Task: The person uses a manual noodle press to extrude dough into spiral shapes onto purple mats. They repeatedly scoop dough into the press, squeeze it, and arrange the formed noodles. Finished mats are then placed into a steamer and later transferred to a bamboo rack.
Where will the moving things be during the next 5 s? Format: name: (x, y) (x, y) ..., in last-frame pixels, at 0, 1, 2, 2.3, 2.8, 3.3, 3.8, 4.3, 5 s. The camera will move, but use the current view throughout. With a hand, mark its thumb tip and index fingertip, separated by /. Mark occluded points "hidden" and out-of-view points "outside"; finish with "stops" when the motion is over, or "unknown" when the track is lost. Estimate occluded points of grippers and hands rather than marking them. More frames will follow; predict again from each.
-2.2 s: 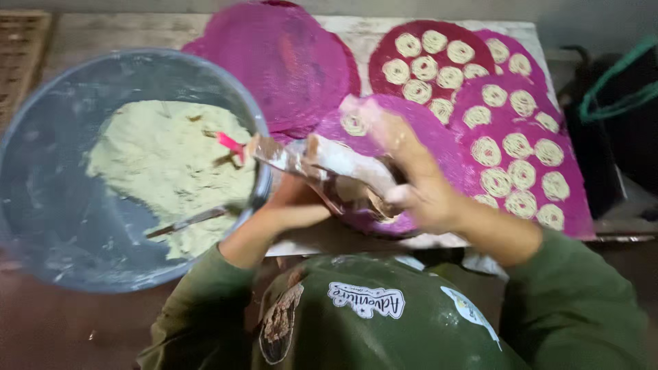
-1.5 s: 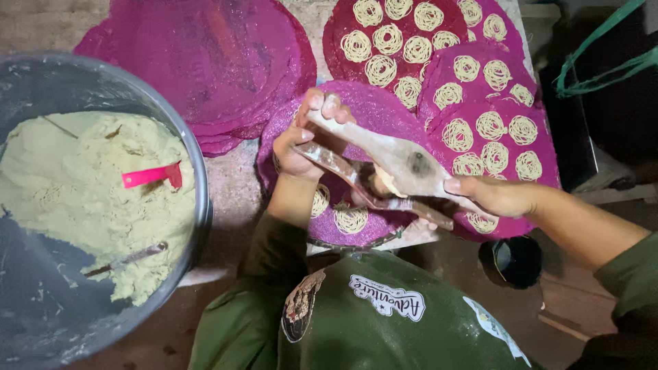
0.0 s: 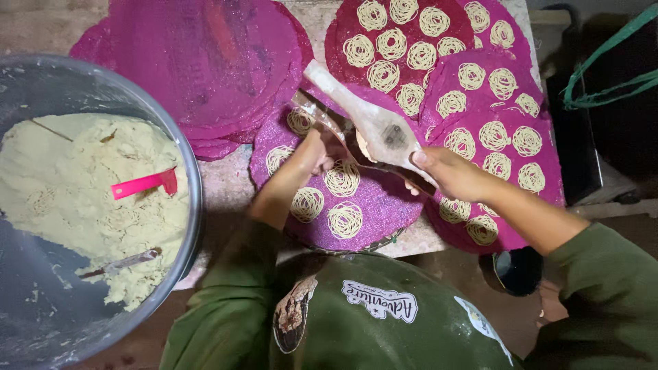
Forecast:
wooden noodle press: (380, 139) (410, 210) (417, 200) (435, 190) (438, 194) (428, 173) (435, 166) (449, 149) (374, 155)
left hand: (314, 120)/(334, 136) (339, 153)/(349, 157) (356, 153)/(380, 167) (360, 210)/(366, 184) (356, 119)/(379, 134) (350, 105)/(367, 124) (366, 100)/(390, 114) (402, 165)/(402, 143) (275, 99)/(305, 121)
right hand: (418, 153)/(408, 179) (445, 222)/(436, 250) (451, 222)/(447, 239) (465, 214)/(454, 229) (472, 200)/(460, 230) (458, 186)/(454, 199) (466, 180)/(462, 195) (475, 172)/(464, 187) (403, 160)/(406, 172)

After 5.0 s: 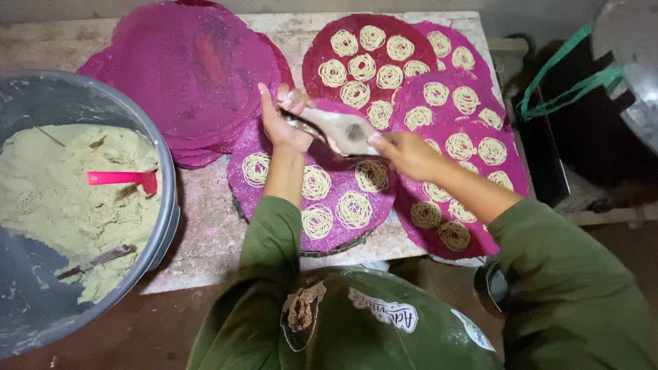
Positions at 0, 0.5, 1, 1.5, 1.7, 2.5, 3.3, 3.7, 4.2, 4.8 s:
wooden noodle press: (347, 135) (338, 130) (355, 120) (377, 105) (318, 139) outside outside outside outside outside
dough-covered knife: (97, 262) (97, 262) (97, 262) (97, 262) (97, 262) (97, 262) (97, 262) (97, 262) (90, 215) (138, 244)
left hand: (254, 82)/(281, 101) (252, 76)/(273, 93) (307, 87)/(337, 105) (312, 145)/(314, 125) (312, 170)/(316, 146) outside outside outside outside outside
right hand: (374, 139)/(381, 156) (364, 134)/(370, 143) (378, 126)/(391, 144) (393, 120)/(394, 132) (359, 171)/(355, 151) (16, 293)/(10, 264) outside outside (1, 237)/(3, 232) (0, 278)/(17, 271)

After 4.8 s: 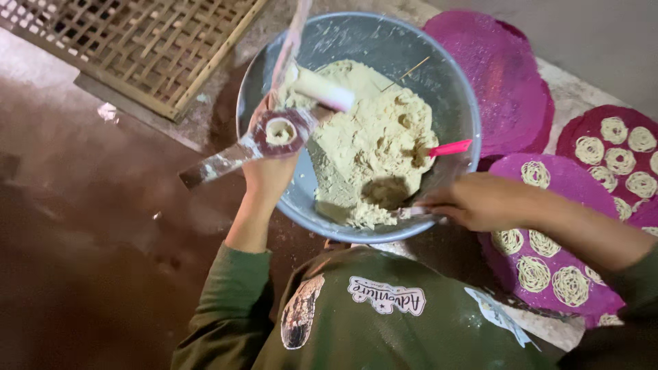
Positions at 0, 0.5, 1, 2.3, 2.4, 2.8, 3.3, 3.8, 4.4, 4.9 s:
wooden noodle press: (281, 121) (342, 162) (304, 116) (348, 148) (346, 152) (309, 112) (303, 116) (320, 116) (329, 112) (347, 117)
dough-covered knife: (401, 213) (364, 171) (356, 171) hidden hidden (348, 160) (380, 129) (372, 117) (381, 121) hidden
left hand: (305, 125)/(274, 93) (353, 178)/(356, 144) (322, 136)/(315, 107) (355, 175)/(358, 126) (352, 168)/(354, 126) (315, 136)/(297, 88) (320, 143)/(288, 86) (326, 157)/(300, 97) (318, 164)/(332, 125) (365, 162)/(370, 141)
right hand: (437, 215)/(420, 209) (408, 188)/(393, 172) (387, 195)/(372, 169) (399, 179)/(393, 165) (402, 181)/(399, 168) (376, 188)/(365, 161) (405, 163)/(392, 144) (406, 145)/(394, 118) (414, 153)/(405, 130) (382, 149)/(376, 137)

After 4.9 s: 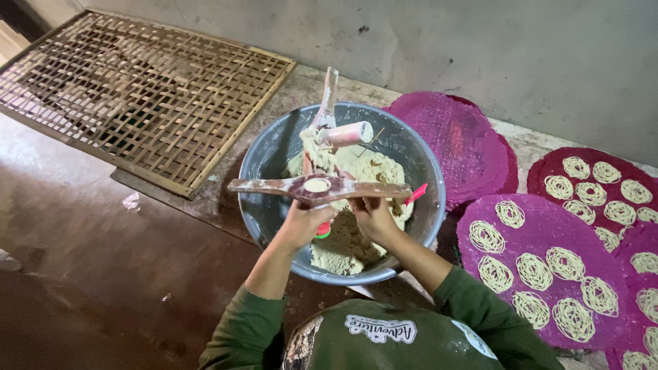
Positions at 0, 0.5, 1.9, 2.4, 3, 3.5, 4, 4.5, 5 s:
wooden noodle press: (317, 177) (313, 193) outside outside outside outside outside outside (622, 322)
round purple mat with noodle spirals: (538, 269) (538, 269) (582, 298) (582, 313) (560, 292) stops
small noodle spiral: (510, 214) (510, 214) (510, 214) (510, 214) (510, 214) (494, 355) hidden hidden hidden
left hand: (336, 212)/(339, 194) (316, 233)/(325, 209) (528, 224)/(522, 219) (501, 261)/(491, 252) (517, 305)/(496, 270) (547, 354)/(550, 349) (443, 254)/(447, 240) (601, 273)/(638, 257) (553, 236)/(565, 237)
right hand: (351, 200)/(344, 190) (380, 193)/(382, 144) outside outside outside outside outside outside (657, 360)/outside

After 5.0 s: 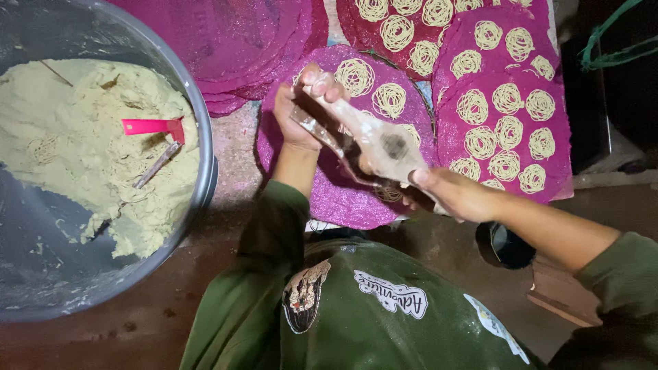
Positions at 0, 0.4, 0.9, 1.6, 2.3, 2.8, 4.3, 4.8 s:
wooden noodle press: (386, 154) (385, 145) (395, 138) (413, 135) (336, 172) (336, 162) (382, 123) (323, 146)
left hand: (296, 92)/(307, 87) (297, 74)/(311, 80) (307, 65)/(330, 67) (329, 163)/(318, 123) (215, 140)/(243, 136) (216, 130)/(243, 129) (294, 179)/(249, 156) (195, 114)/(230, 125)
right hand: (420, 172)/(414, 204) (421, 166)/(415, 196) (429, 160)/(420, 182) (447, 165)/(424, 181) (372, 175)/(385, 203) (372, 165)/(389, 190) (417, 141)/(395, 161) (358, 150)/(373, 169)

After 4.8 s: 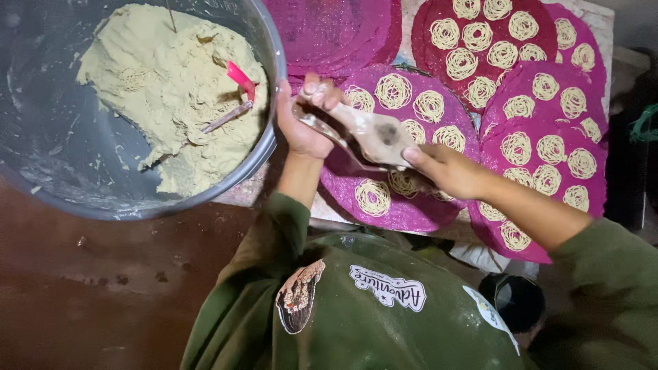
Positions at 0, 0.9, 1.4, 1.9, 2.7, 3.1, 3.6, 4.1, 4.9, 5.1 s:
wooden noodle press: (376, 139) (374, 127) (382, 117) (451, 118) (550, 269) (572, 273) (548, 228) (549, 215) (384, 171) (397, 163)
round purple mat with noodle spirals: (399, 147) (399, 147) (399, 147) (395, 150) (455, 185) (455, 185) (455, 185) (455, 185) hidden hidden
translucent purple mesh mat: (314, 21) (314, 21) (314, 21) (314, 21) outside outside (435, 117) (409, 149) (404, 143) (404, 143)
left hand: (275, 78)/(302, 95) (282, 75)/(306, 90) (323, 126)/(331, 120) (326, 165)/(341, 139) (323, 31)/(320, 38) outside (419, 169)/(441, 166) (416, 223)/(435, 210) (299, 110)/(324, 128) (307, 107)/(329, 123)
right hand: (407, 151)/(413, 177) (402, 140)/(404, 146) (404, 136)/(402, 139) (472, 148)/(436, 144) (542, 302)/(513, 272) (563, 306)/(535, 272) (548, 263)/(515, 233) (548, 255)/(517, 223) (414, 182)/(416, 193) (427, 177)/(429, 180)

